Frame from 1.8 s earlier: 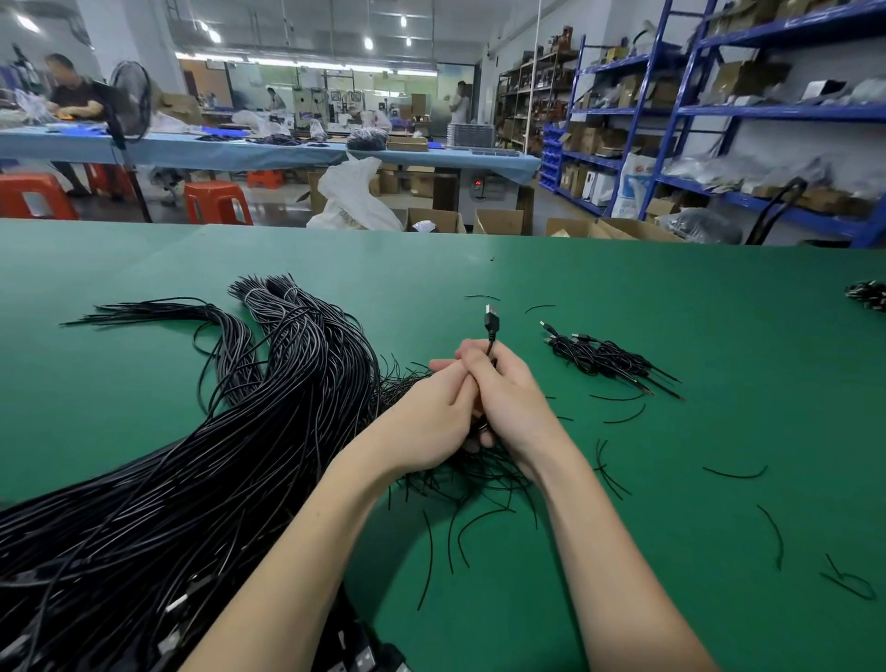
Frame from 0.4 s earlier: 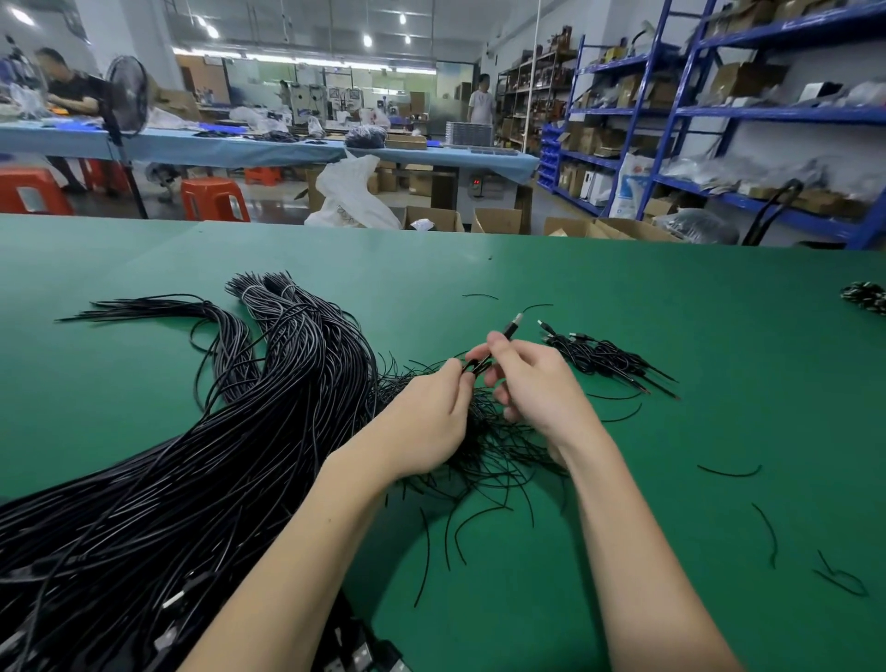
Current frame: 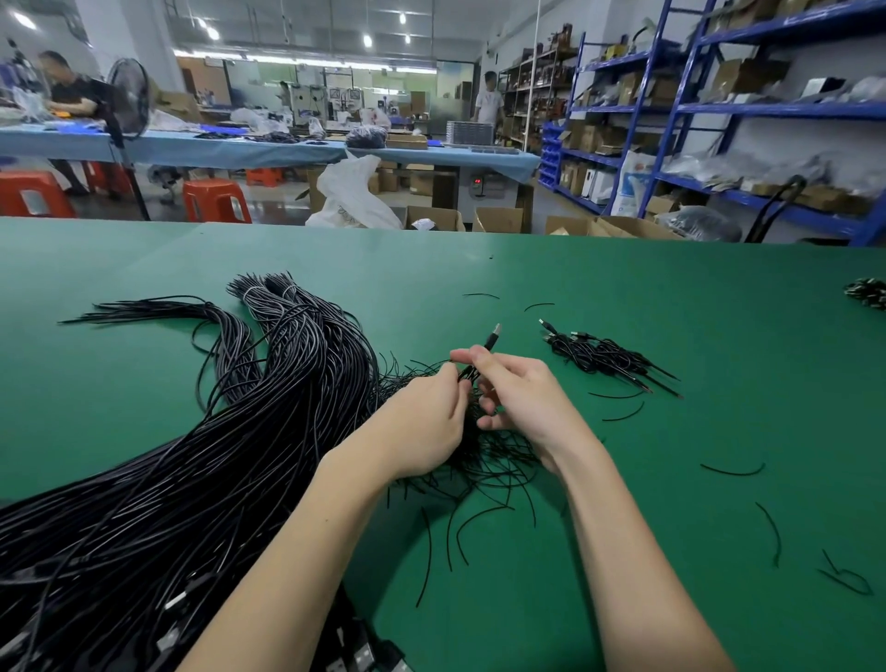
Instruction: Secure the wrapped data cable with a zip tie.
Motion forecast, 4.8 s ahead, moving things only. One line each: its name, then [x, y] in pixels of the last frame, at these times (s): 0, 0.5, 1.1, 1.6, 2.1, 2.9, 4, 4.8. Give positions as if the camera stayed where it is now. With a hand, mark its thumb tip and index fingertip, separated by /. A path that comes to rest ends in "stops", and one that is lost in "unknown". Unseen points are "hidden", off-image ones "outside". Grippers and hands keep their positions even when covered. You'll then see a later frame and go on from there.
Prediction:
black USB data cable: [467, 377] [474, 381] [483, 391] [465, 384] [427, 367] [427, 370] [427, 367] [468, 375]
thin black tie: hidden hidden hidden hidden hidden hidden [489, 384] [461, 363]
left hand: [467, 380]/[453, 403] [466, 391]/[464, 388] [476, 379]/[492, 408] [462, 378]/[469, 397] [421, 367]/[431, 382] [422, 368]/[432, 386] [418, 367]/[429, 385] [463, 376]/[456, 404]
right hand: [471, 345]/[449, 357] [459, 355]/[469, 390] [492, 367]/[489, 373] [471, 353]/[471, 359] [469, 402]/[474, 407] [480, 400]/[502, 373] [491, 378]/[492, 384] [467, 389]/[462, 390]

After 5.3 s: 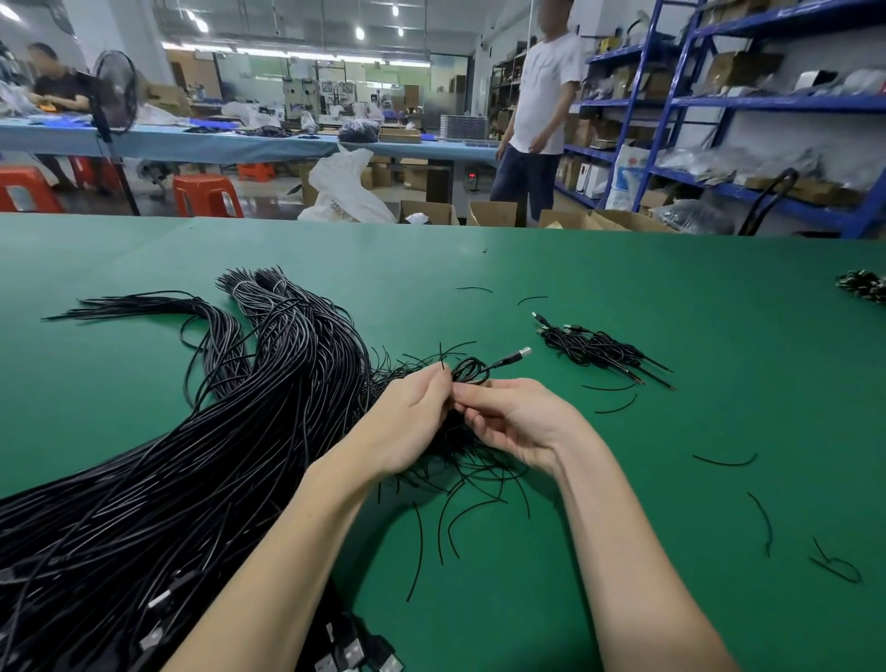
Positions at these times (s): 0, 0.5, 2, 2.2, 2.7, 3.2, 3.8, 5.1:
black USB data cable: [458, 377] [472, 395] [448, 346] [441, 346] [451, 346] [446, 351] [439, 354] [429, 355]
thin black tie: [444, 364] [461, 376] [453, 350] [455, 349] [453, 346] [455, 346] [444, 355] [433, 357]
left hand: [446, 367]/[438, 403] [465, 381]/[460, 419] [440, 353]/[442, 332] [448, 349]/[451, 331] [444, 356]/[449, 335] [455, 356]/[459, 334] [438, 364]/[449, 356] [431, 362]/[437, 356]
right hand: [447, 395]/[451, 398] [481, 411]/[466, 394] [461, 347]/[454, 337] [468, 356]/[455, 341] [452, 356]/[455, 346] [460, 349]/[464, 348] [445, 358]/[449, 357] [436, 357]/[442, 362]

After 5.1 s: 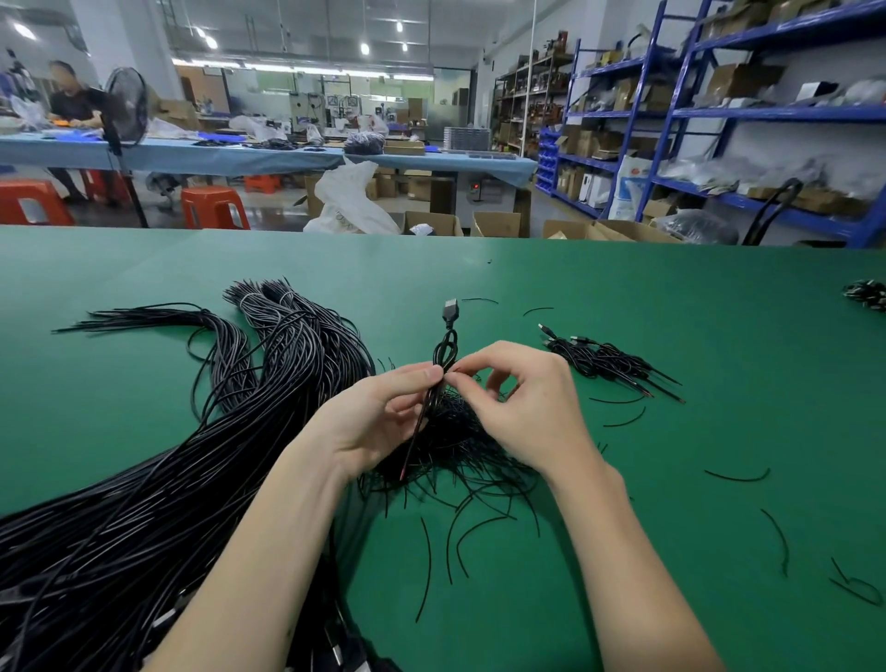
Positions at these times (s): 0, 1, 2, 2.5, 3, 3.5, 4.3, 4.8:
black USB data cable: [442, 370] [434, 373] [450, 392] [445, 370] [432, 361] [438, 368] [438, 371] [435, 374]
thin black tie: [446, 373] [438, 375] [454, 396] [450, 367] [443, 361] [447, 370] [445, 371] [443, 379]
left hand: [444, 377]/[450, 371] [440, 381]/[439, 375] [451, 398]/[456, 390] [444, 375]/[446, 356] [434, 363]/[431, 354] [439, 366]/[438, 354] [439, 374]/[438, 364] [436, 378]/[435, 374]
right hand: [448, 372]/[455, 378] [441, 372]/[445, 378] [449, 407]/[458, 393] [446, 374]/[465, 382] [447, 373]/[451, 366] [443, 381]/[443, 384] [442, 378]/[448, 378] [450, 395]/[447, 379]

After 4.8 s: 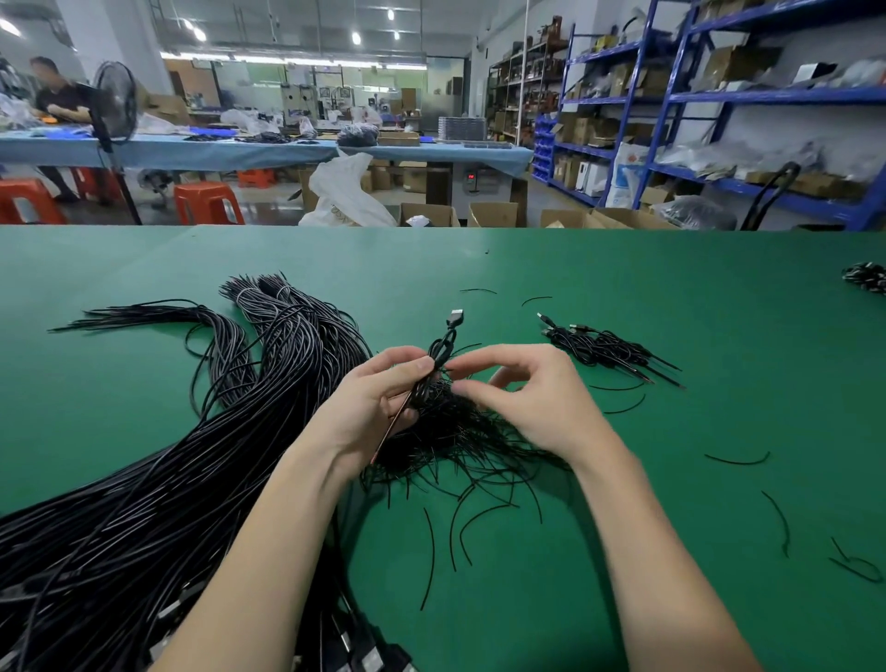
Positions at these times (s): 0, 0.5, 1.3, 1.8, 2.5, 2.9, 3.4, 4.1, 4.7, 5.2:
black USB data cable: [435, 364] [444, 375] [426, 359] [423, 358] [437, 357] [423, 364] [433, 362] [502, 367] [579, 354] [577, 352]
left hand: [436, 368]/[435, 364] [443, 379]/[450, 365] [429, 361]/[428, 351] [430, 359]/[426, 345] [437, 360]/[436, 342] [426, 365]/[418, 349] [431, 364]/[426, 350] [441, 387]/[445, 375] [455, 400]/[463, 390] [455, 402]/[463, 394]
right hand: [450, 385]/[447, 368] [445, 383]/[452, 375] [447, 362]/[445, 360] [433, 372]/[434, 369] [438, 382]/[437, 382] [425, 380]/[436, 361] [435, 378]/[438, 359] [497, 369]/[500, 363] [585, 368]/[570, 357] [568, 366]/[572, 352]

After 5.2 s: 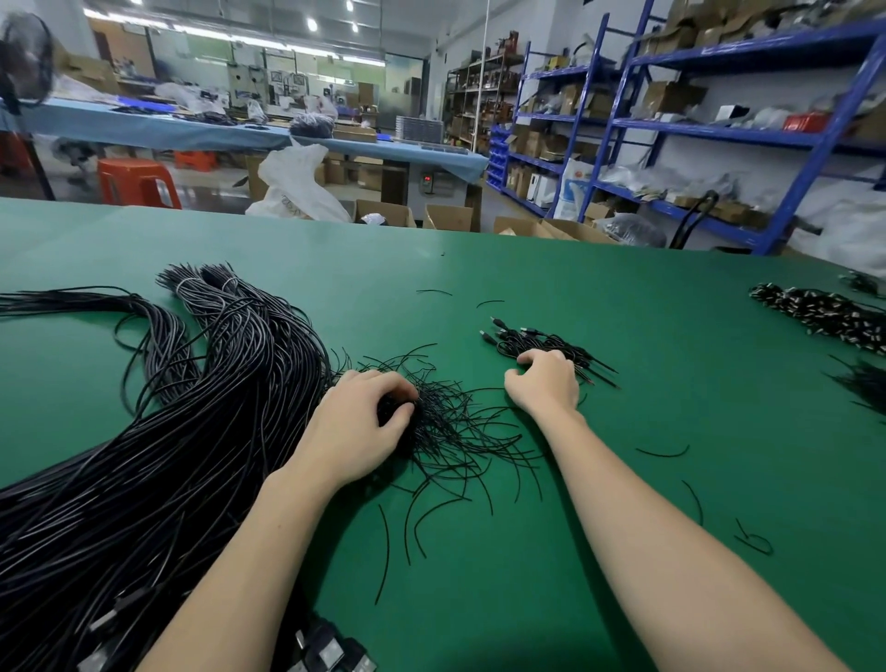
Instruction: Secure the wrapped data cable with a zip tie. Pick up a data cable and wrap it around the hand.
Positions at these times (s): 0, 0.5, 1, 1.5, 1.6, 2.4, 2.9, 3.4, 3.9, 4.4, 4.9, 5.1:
black USB data cable: hidden hidden hidden hidden [324, 417] [383, 343] [491, 289] [434, 387] [489, 350] [391, 384] [372, 390] [370, 392]
left hand: [410, 402]/[417, 394] [408, 401]/[411, 394] [366, 374]/[355, 366] [307, 409]/[300, 409] [315, 402]/[301, 413] [381, 347]/[384, 352] [402, 365]/[415, 394] [401, 396]/[423, 413] [394, 361]/[359, 357] [358, 294]/[420, 323] [340, 296]/[416, 320] [311, 278]/[406, 291]
right hand: [518, 368]/[522, 355] [429, 350]/[417, 347] [414, 383]/[408, 367] [405, 385]/[399, 382] [404, 385]/[398, 381] [349, 376]/[337, 379] [496, 306]/[476, 299] [467, 349]/[468, 312] [464, 327]/[455, 346] [372, 367]/[364, 400] [361, 384]/[354, 420] [383, 400]/[364, 432]

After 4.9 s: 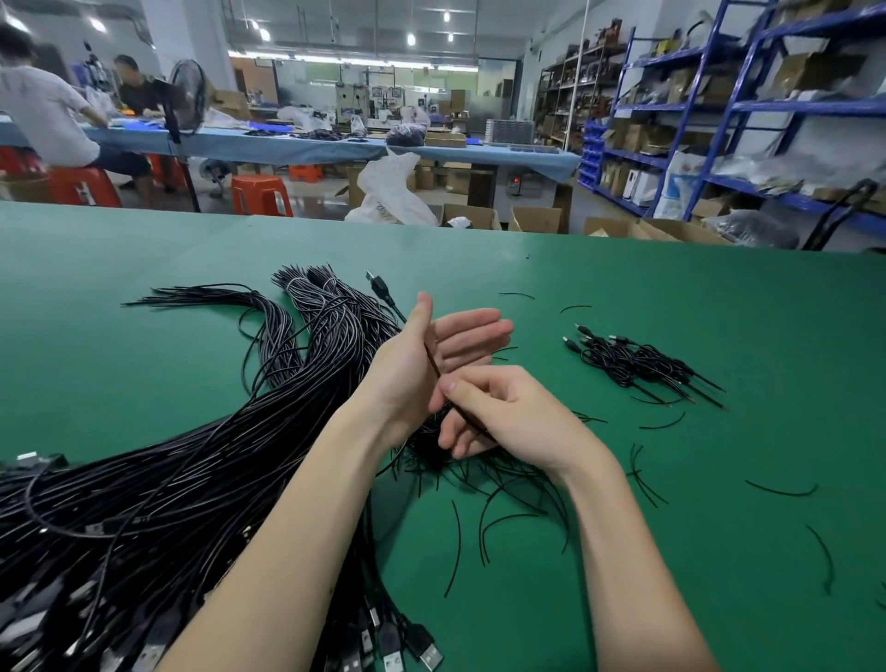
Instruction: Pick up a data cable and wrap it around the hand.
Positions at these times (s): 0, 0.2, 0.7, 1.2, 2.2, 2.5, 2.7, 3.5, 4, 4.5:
black USB data cable: [450, 388] [448, 389] [473, 414] [450, 353] [429, 340] [454, 424] [458, 385] [454, 351] [459, 367] [469, 415]
left hand: [424, 297]/[496, 322] [399, 280]/[487, 293] [519, 376]/[529, 445] [439, 294]/[495, 303] [407, 275]/[495, 296] [503, 376]/[509, 463] [476, 336]/[509, 390] [436, 296]/[487, 312] [466, 322]/[506, 336] [514, 394]/[521, 433]
right hand: [440, 381]/[432, 414] [460, 398]/[441, 427] [494, 362]/[508, 397] [461, 366]/[457, 404] [458, 373]/[451, 406] [474, 400]/[489, 423] [489, 356]/[480, 376] [479, 386]/[480, 384] [471, 388]/[468, 402] [473, 367]/[472, 335]

